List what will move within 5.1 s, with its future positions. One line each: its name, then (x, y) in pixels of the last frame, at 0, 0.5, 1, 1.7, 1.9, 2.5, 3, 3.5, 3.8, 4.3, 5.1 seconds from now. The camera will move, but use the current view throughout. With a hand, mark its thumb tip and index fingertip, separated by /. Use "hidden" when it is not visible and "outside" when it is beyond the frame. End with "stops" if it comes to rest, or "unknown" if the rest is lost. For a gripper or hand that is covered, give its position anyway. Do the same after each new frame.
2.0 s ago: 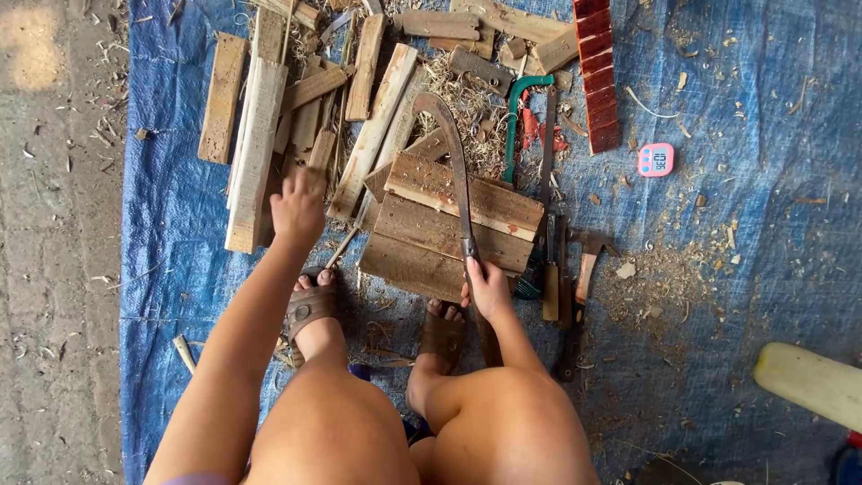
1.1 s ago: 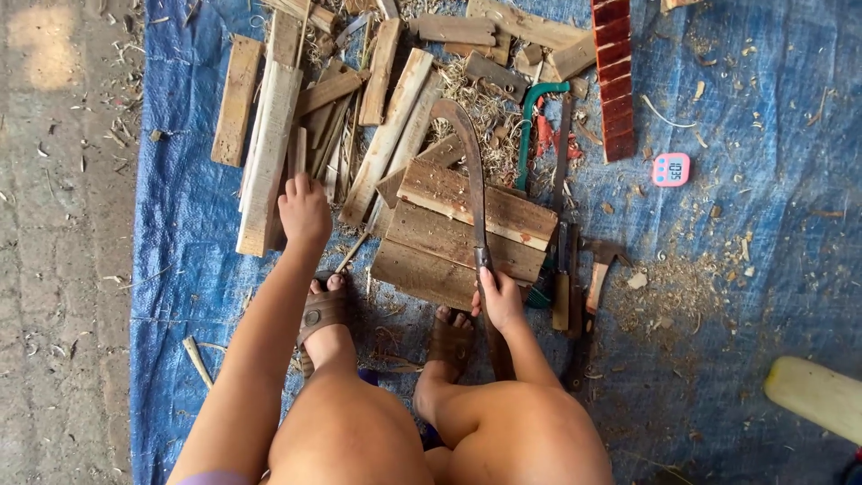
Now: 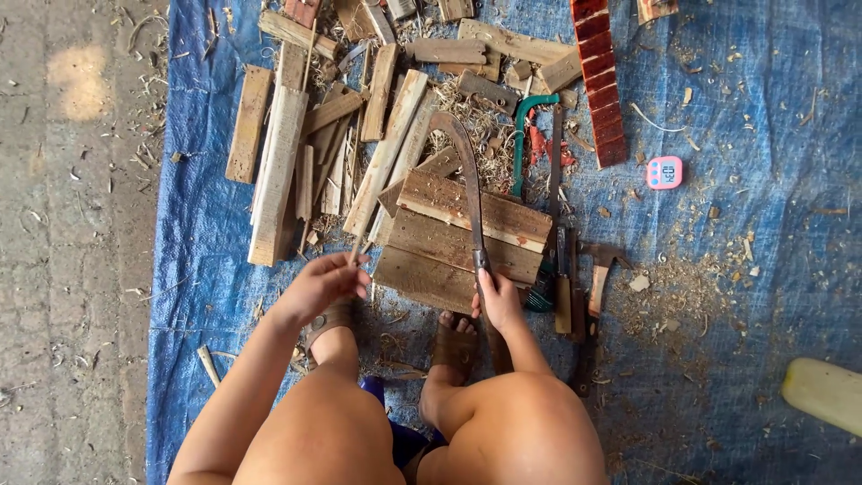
curved long-handled machete: (477, 229) (476, 233) (477, 235) (481, 236) (481, 236) (481, 237) (480, 236) (480, 236) (477, 239) (434, 268) (455, 263)
thin bamboo stick: (366, 216) (386, 202) (386, 221) (389, 223) (389, 219) (379, 201) (387, 203) (400, 202) (393, 202) (387, 221) (374, 219)
left hand: (354, 268)/(368, 259) (347, 275)/(368, 270) (323, 267)/(326, 265) (346, 241)/(338, 234) (355, 228)/(358, 220) (348, 187)/(349, 193) (356, 194)/(355, 197) (370, 197)/(368, 199) (350, 196)/(338, 211) (342, 224)/(331, 235) (309, 226)/(300, 233)
right hand: (481, 270)/(475, 290) (480, 272)/(474, 292) (481, 271)/(475, 290) (483, 272)/(477, 291) (484, 273)/(478, 292) (484, 273)/(478, 292) (483, 272)/(477, 291) (483, 271)/(477, 291) (480, 276)/(477, 295) (467, 308)/(465, 319) (472, 299)/(473, 317)

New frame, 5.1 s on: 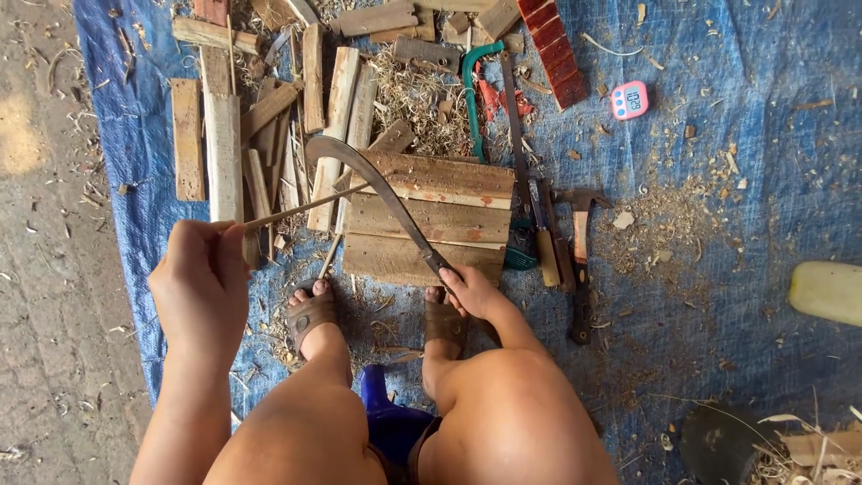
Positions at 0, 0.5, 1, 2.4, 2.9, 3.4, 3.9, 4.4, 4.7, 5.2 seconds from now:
curved long-handled machete: (418, 237) (400, 249) (401, 244) (422, 238) (418, 238) (423, 235) (415, 235) (419, 235) (423, 232) (430, 231)
thin bamboo stick: (303, 209) (308, 215) (307, 212) (322, 224) stops
left hand: (232, 230)/(226, 239) (247, 239)/(242, 242) (250, 238)/(246, 239) (285, 255)/(281, 254) (275, 254)/(271, 253) (274, 249)/(268, 250) (275, 249)/(267, 251) (273, 249)/(267, 252) (277, 249)/(270, 252) (273, 250)/(273, 248)

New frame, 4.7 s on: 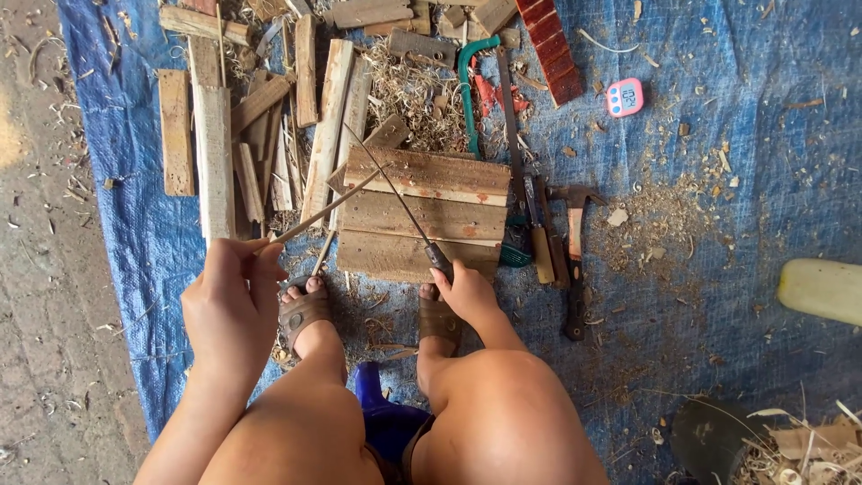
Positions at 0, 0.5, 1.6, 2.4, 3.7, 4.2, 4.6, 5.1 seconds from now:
curved long-handled machete: (419, 229) (426, 228) (418, 227) (419, 230) (402, 250) (406, 246) (415, 243) (419, 242)
thin bamboo stick: (317, 216) (317, 215) (282, 226) (299, 222) (307, 219) (310, 216) (307, 217) (303, 227)
left hand: (272, 246)/(264, 249) (267, 247)/(268, 245) (186, 271)/(185, 273) (237, 266)/(232, 265) (265, 254)/(259, 249) (268, 251)/(261, 244) (261, 252)/(253, 245) (254, 269)/(245, 270)
right hand: (435, 270)/(451, 275) (436, 271)/(452, 276) (434, 270)/(451, 279) (434, 272)/(451, 281) (430, 292)/(435, 284) (435, 285)/(438, 280) (441, 281)/(446, 279) (438, 283)/(452, 278)

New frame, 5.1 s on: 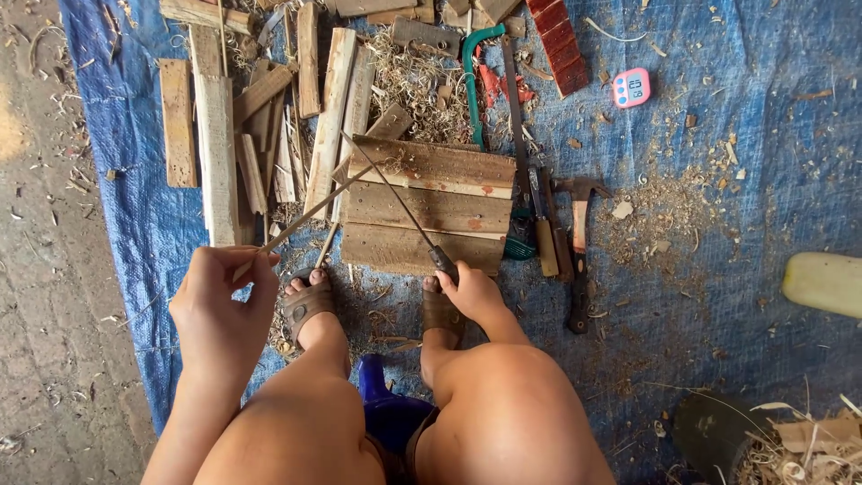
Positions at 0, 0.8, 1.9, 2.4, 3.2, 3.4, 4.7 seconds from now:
curved long-handled machete: (423, 233) (423, 233) (410, 241) (422, 238) (402, 246) (402, 246) (419, 235)
thin bamboo stick: (307, 216) (244, 221) (303, 213) (309, 208) (319, 212) stops
left hand: (259, 258)/(250, 258) (172, 276)/(165, 280) (243, 261)/(250, 247) (252, 253)/(265, 245) (263, 260)/(282, 248) (254, 261)/(272, 245) (256, 260)/(271, 242)
right hand: (441, 273)/(455, 269) (443, 274)/(448, 287) (440, 288)/(433, 278) (448, 274)/(447, 279) (442, 286)/(439, 277) (443, 278)/(437, 270) (445, 276)/(461, 271)

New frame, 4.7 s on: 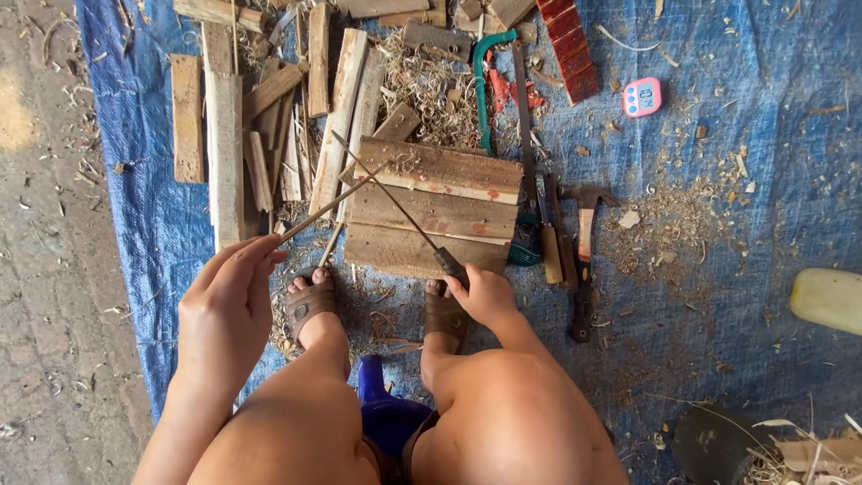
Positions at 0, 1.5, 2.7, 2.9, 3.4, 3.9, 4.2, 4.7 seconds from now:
curved long-handled machete: (424, 237) (427, 227) (604, 71) outside (618, 26) (679, 38) (675, 29) (477, 86)
thin bamboo stick: (321, 213) (321, 224) (300, 103) (351, 171) (447, 205) (435, 231) (415, 115) (303, 161)
left hand: (262, 257)/(277, 240) (285, 292)/(275, 280) (273, 166)/(287, 135) (328, 178)/(331, 145) (413, 224)/(389, 215) (439, 226)/(431, 223) (418, 147)/(420, 121) (309, 170)/(313, 148)
right hand: (449, 279)/(465, 274) (441, 270)/(462, 273) (535, 164)/(548, 163) (513, 122)/(539, 136) (555, 84)/(564, 107) (595, 98)/(597, 118) (586, 106)/(596, 123) (512, 162)/(506, 188)

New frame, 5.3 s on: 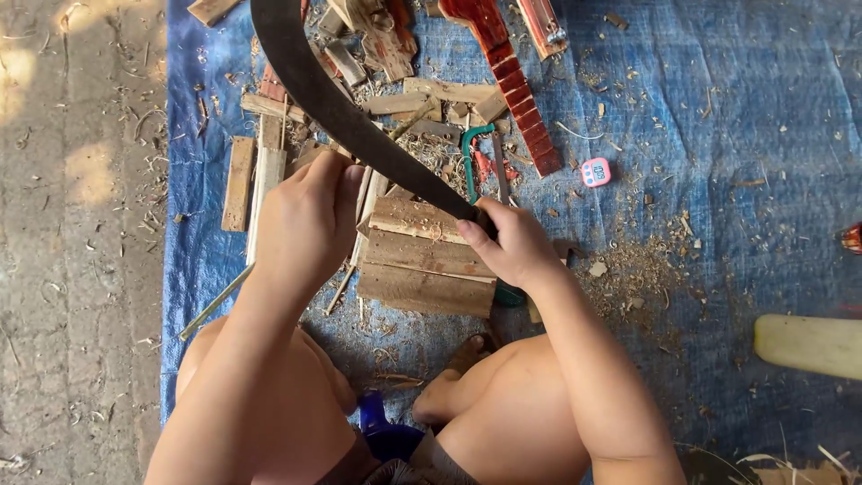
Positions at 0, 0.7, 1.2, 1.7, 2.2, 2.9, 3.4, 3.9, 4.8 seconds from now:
curved long-handled machete: (431, 189) (460, 163) (451, 168) (458, 171) (449, 179) (446, 180) (456, 174) (472, 170) (431, 195)
thin bamboo stick: (317, 209) (317, 218) (309, 229) (308, 227) (292, 247) (288, 246) (284, 251) (297, 249) (300, 254)
left hand: (356, 169)/(349, 178) (362, 181)/(376, 174) (357, 186)/(358, 194) (364, 184)/(360, 186) (363, 191)/(356, 199) (362, 189)/(351, 194) (360, 195)/(348, 203) (363, 198)/(344, 202) (372, 204)/(352, 207)
right hand: (460, 222)/(473, 230) (478, 197)/(495, 209) (467, 203)/(485, 217) (477, 208)/(487, 225) (461, 215)/(482, 230) (465, 217)/(483, 229) (472, 210)/(490, 228) (484, 208)/(496, 227) (453, 219)/(475, 239)

